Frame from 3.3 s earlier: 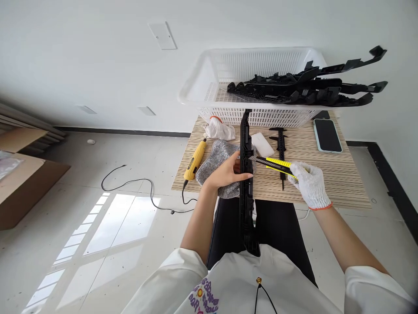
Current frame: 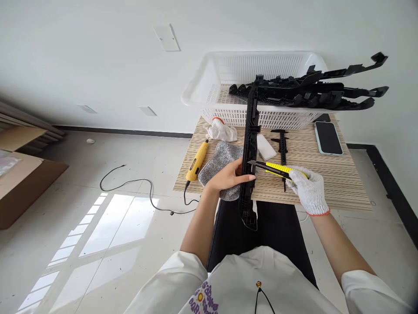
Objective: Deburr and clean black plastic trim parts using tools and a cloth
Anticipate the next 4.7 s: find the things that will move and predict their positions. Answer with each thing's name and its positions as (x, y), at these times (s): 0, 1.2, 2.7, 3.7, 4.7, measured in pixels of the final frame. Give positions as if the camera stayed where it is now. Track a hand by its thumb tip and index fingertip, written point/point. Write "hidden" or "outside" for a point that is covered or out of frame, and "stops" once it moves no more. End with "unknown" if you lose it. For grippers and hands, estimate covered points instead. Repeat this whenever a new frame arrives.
long black plastic trim part: (250, 153) (239, 124) (235, 98) (238, 123) (237, 129)
yellow utility knife: (277, 169) (276, 168) (280, 179) (274, 159) (267, 139)
left hand: (254, 175)/(256, 167) (252, 173)/(249, 149) (245, 156)/(240, 147) (236, 151)/(245, 163) (235, 152)/(248, 157)
right hand: (287, 170)/(287, 169) (286, 171)/(284, 169) (292, 178)/(288, 178) (282, 167)/(277, 163) (276, 144)/(275, 146)

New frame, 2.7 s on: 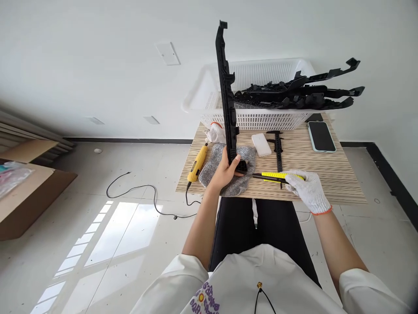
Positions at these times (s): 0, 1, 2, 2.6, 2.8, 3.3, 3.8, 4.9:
long black plastic trim part: (228, 103) (232, 126) (232, 131) (232, 133) (232, 132) (232, 139) (229, 137) (233, 142)
yellow utility knife: (274, 176) (266, 157) (259, 139) (262, 137) (261, 139) (263, 139) (265, 142) (271, 138)
left hand: (240, 155)/(236, 148) (231, 152)/(241, 162) (231, 152)/(244, 157) (230, 156)/(237, 155) (232, 153)/(236, 146) (230, 149)/(240, 152) (228, 130)/(237, 133) (234, 119)/(244, 124)
right hand: (285, 175)/(283, 175) (274, 164)/(271, 161) (267, 142)/(267, 145) (270, 137)/(270, 140) (269, 140)/(269, 142) (274, 136)/(275, 140) (275, 139)/(279, 148) (283, 134)/(281, 145)

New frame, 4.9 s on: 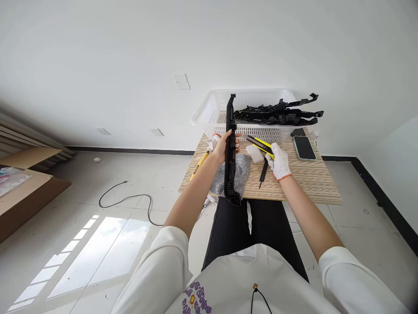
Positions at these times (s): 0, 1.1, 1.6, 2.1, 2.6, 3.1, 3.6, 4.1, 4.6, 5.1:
long black plastic trim part: (231, 148) hidden hidden (227, 175) (232, 177) stops
yellow utility knife: (261, 146) hidden (284, 169) stops
white and grey sanding block: (254, 154) (254, 154) (254, 154) (254, 154) (254, 154) (251, 151) (236, 143) (236, 137) (233, 141) (241, 131)

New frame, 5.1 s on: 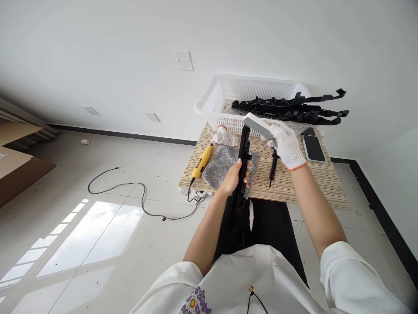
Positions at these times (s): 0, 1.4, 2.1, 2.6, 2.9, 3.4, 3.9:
long black plastic trim part: (242, 177) (241, 176) (241, 177) (238, 172) (238, 185) stops
white and grey sanding block: (259, 126) (254, 139) (265, 148) (247, 184) (246, 175) (248, 177) (251, 176)
left hand: (242, 158)/(252, 166) (242, 158)/(251, 166) (240, 157)/(251, 166) (236, 156)/(248, 160) (236, 158)/(247, 160) (238, 158)/(243, 161) (238, 158)/(242, 161)
right hand: (265, 127)/(260, 127) (257, 130)/(258, 142) (282, 145)/(274, 143) (255, 195)/(252, 179) (253, 186)/(247, 173) (256, 189)/(251, 174) (258, 184)/(255, 173)

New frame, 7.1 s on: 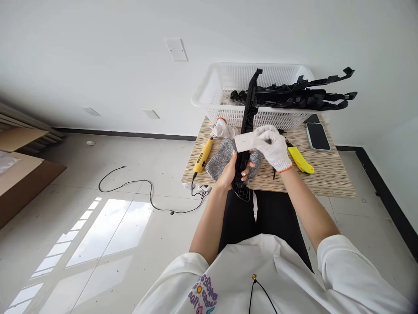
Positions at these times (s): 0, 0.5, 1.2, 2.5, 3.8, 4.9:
long black plastic trim part: (248, 130) (246, 130) (244, 138) (244, 128) (237, 127) (245, 117)
white and grey sanding block: (250, 140) (250, 142) (259, 132) (247, 142) (246, 160) (249, 148)
left hand: (237, 148)/(253, 152) (236, 148)/(253, 154) (234, 148)/(253, 152) (233, 149)/(250, 155) (225, 152)/(248, 153) (255, 170)/(255, 159)
right hand: (254, 138)/(261, 145) (252, 144)/(259, 147) (261, 135)/(267, 124) (254, 151)/(254, 137) (253, 154)/(255, 151) (258, 156)/(257, 143)

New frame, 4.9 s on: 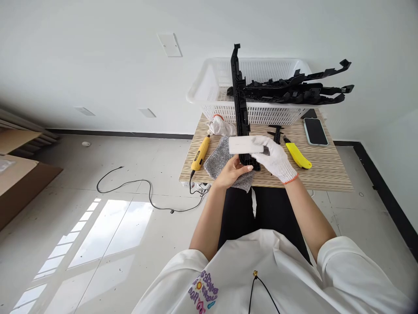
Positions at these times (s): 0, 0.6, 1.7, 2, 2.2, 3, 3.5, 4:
white and grey sanding block: (246, 145) (257, 134) (245, 145) (249, 142) (243, 145) (261, 165) (265, 167) (260, 161)
left hand: (252, 167)/(252, 156) (252, 167)/(253, 156) (252, 166)/(252, 156) (252, 166)/(252, 157) (252, 166)/(253, 156) (248, 171)/(248, 157) (238, 162)/(251, 159) (239, 162)/(251, 161)
right hand: (255, 152)/(254, 139) (263, 141)/(269, 149) (254, 142)/(262, 150) (254, 141)/(263, 151) (255, 145)/(258, 149) (270, 162)/(278, 159) (272, 162)/(280, 159) (268, 155)/(264, 147)

